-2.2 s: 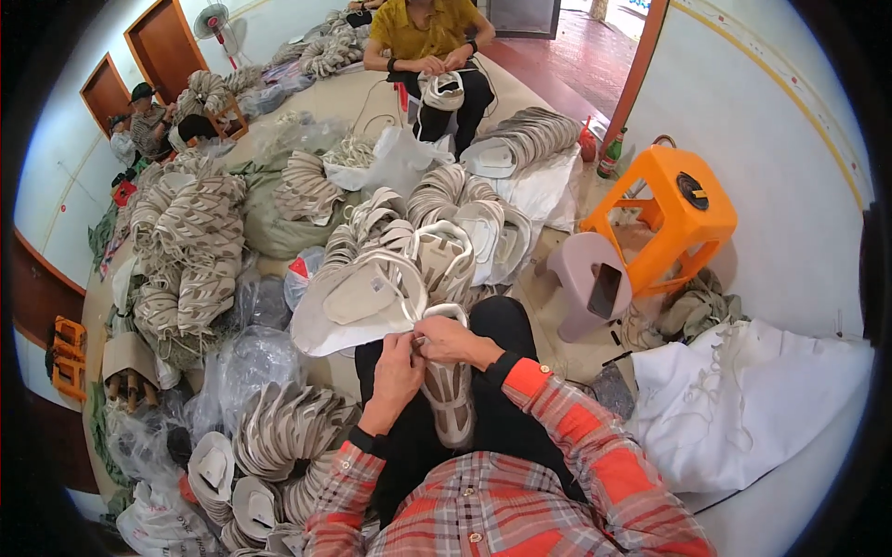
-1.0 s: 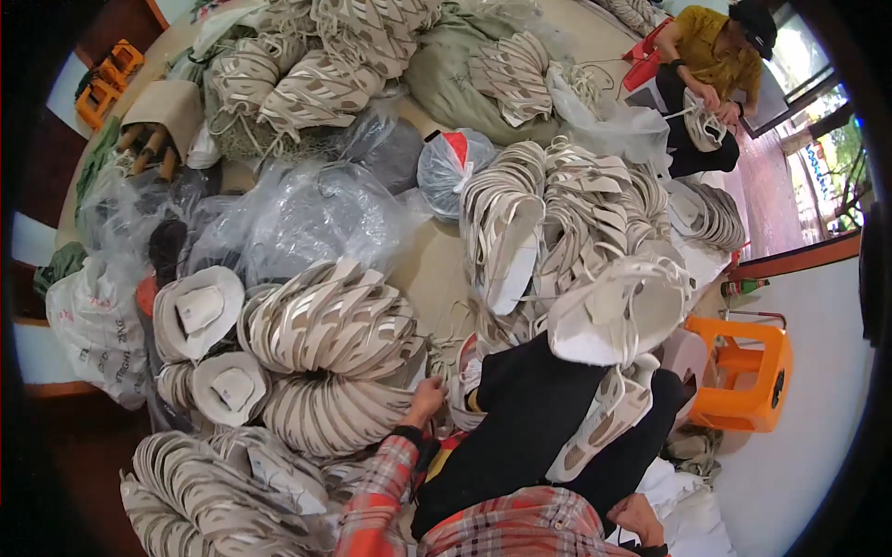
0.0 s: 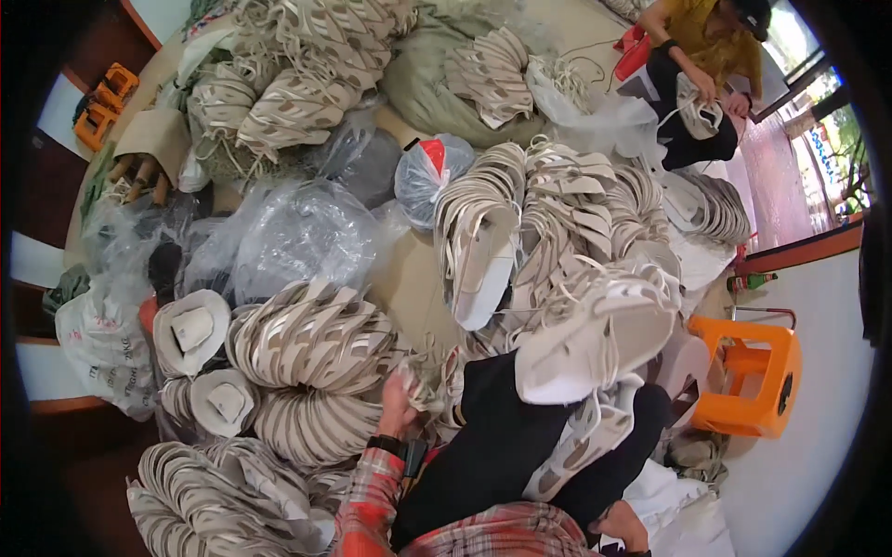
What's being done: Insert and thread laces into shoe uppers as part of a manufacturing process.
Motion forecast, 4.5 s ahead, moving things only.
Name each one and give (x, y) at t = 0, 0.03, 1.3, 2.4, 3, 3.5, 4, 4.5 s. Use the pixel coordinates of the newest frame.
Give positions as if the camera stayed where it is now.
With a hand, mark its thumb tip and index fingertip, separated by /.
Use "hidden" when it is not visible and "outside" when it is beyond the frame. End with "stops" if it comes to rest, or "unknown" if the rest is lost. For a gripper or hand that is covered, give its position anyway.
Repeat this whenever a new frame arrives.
beige and brown shoe upper: (588, 434) (588, 434) (588, 434) (588, 434) (588, 434) (588, 434) (588, 434) (568, 425)
bundle of cream shoelaces: (417, 383) (405, 385) outside (503, 495) (555, 534) stops
single cream shoelace: hidden hidden hidden (658, 526) (616, 511) (584, 484) (591, 512) (555, 463)
left hand: (400, 366)/(406, 364) (388, 366)/(395, 364) outside (378, 515)/(370, 519) (551, 527)/(600, 481) (376, 455)/(373, 452) (462, 546)/(457, 538) (543, 466)/(547, 454)
right hand: (588, 527)/(596, 525) (588, 526)/(597, 523) (721, 556)/(718, 552) (747, 493)/(740, 499) (637, 523)/(628, 513) (665, 487)/(660, 485) (688, 457)/(687, 447) (565, 464)/(568, 461)

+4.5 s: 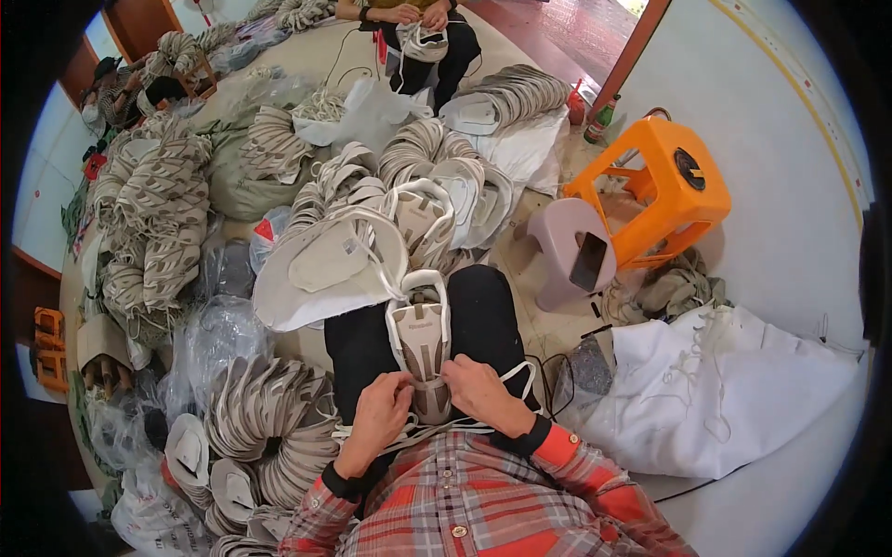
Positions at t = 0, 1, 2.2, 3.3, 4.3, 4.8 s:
single cream shoelace: (429, 382) (425, 379) (411, 390) (465, 367) (433, 369) (467, 364)
left hand: (410, 388)/(409, 377) (418, 391)/(415, 378) (76, 420)/(76, 415) (420, 373)/(420, 378) (433, 379)/(435, 374) (415, 415)/(421, 408)
right hand: (450, 379)/(450, 375) (439, 381)/(435, 369) (757, 334)/(761, 338) (537, 305)/(522, 299) (436, 368)/(437, 362) (770, 227)/(713, 217)

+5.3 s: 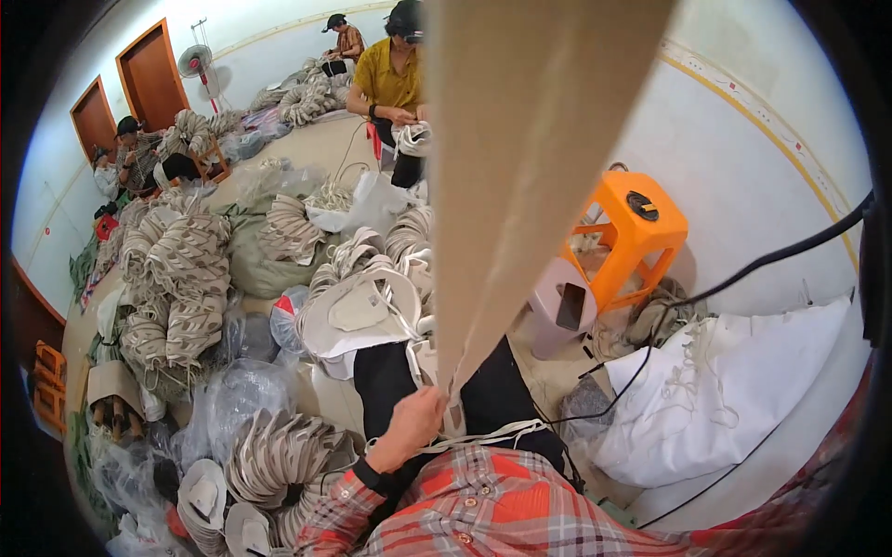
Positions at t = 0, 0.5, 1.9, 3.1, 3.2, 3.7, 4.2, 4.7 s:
single cream shoelace: (467, 341) (443, 417) (450, 402) (457, 399) (454, 394) (446, 394) (421, 390) (438, 393)
left hand: (439, 398)/(436, 393) (282, 473)/(274, 480) (450, 395)/(449, 406) (445, 384)/(446, 376) (422, 354)/(425, 342) (399, 385)/(408, 387) (75, 333)/(77, 321) (377, 401)/(379, 393)
right hand: (756, 222)/(737, 221) (646, 320)/(633, 307) (465, 411)/(465, 402) (482, 402)/(479, 398) (484, 413)/(481, 409) (484, 413)/(486, 409) (473, 402)/(475, 398) (475, 399)/(478, 395)

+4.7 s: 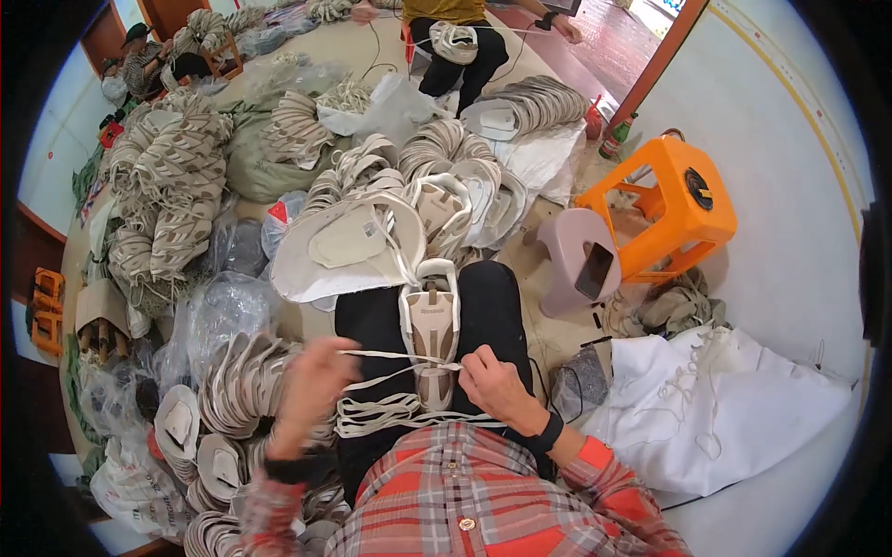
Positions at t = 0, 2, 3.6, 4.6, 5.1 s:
beige and brown shoe upper: (431, 333) (430, 325) (416, 320) stops
left hand: (347, 362)/(352, 351) (439, 398)/(440, 389) (410, 379)/(404, 370) (135, 341)/(139, 340) (250, 344)/(246, 331)
right hand: (463, 372)/(468, 369) (460, 393)/(460, 396) (463, 335)/(461, 332) (437, 372)/(449, 380) (453, 387)/(454, 382)

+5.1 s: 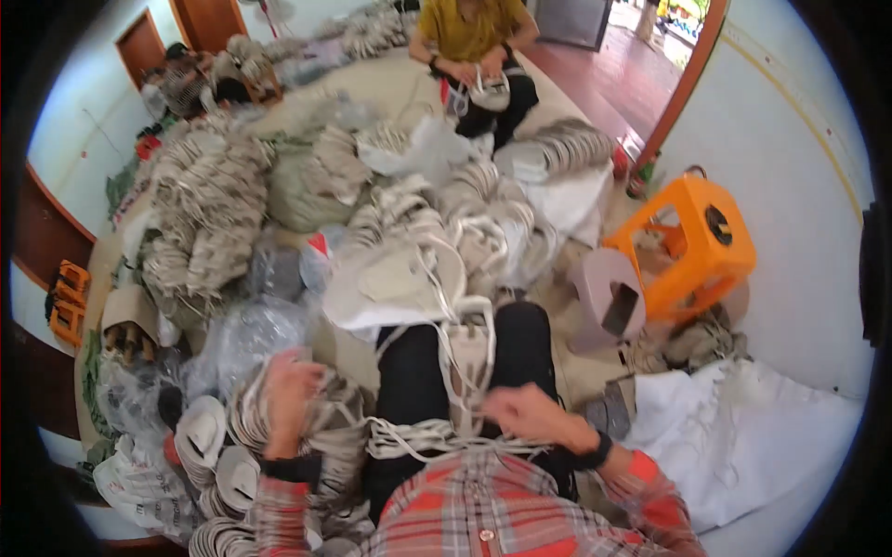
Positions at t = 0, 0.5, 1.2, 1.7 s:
single cream shoelace: (467, 397) (464, 400) (476, 377) (488, 353)
left hand: (305, 367)/(301, 355) (450, 413)/(447, 412) (480, 415)/(468, 413) (445, 393)/(442, 389)
right hand: (493, 421)/(493, 418) (467, 402)/(461, 393) (458, 336)/(448, 327) (535, 292)/(537, 287)

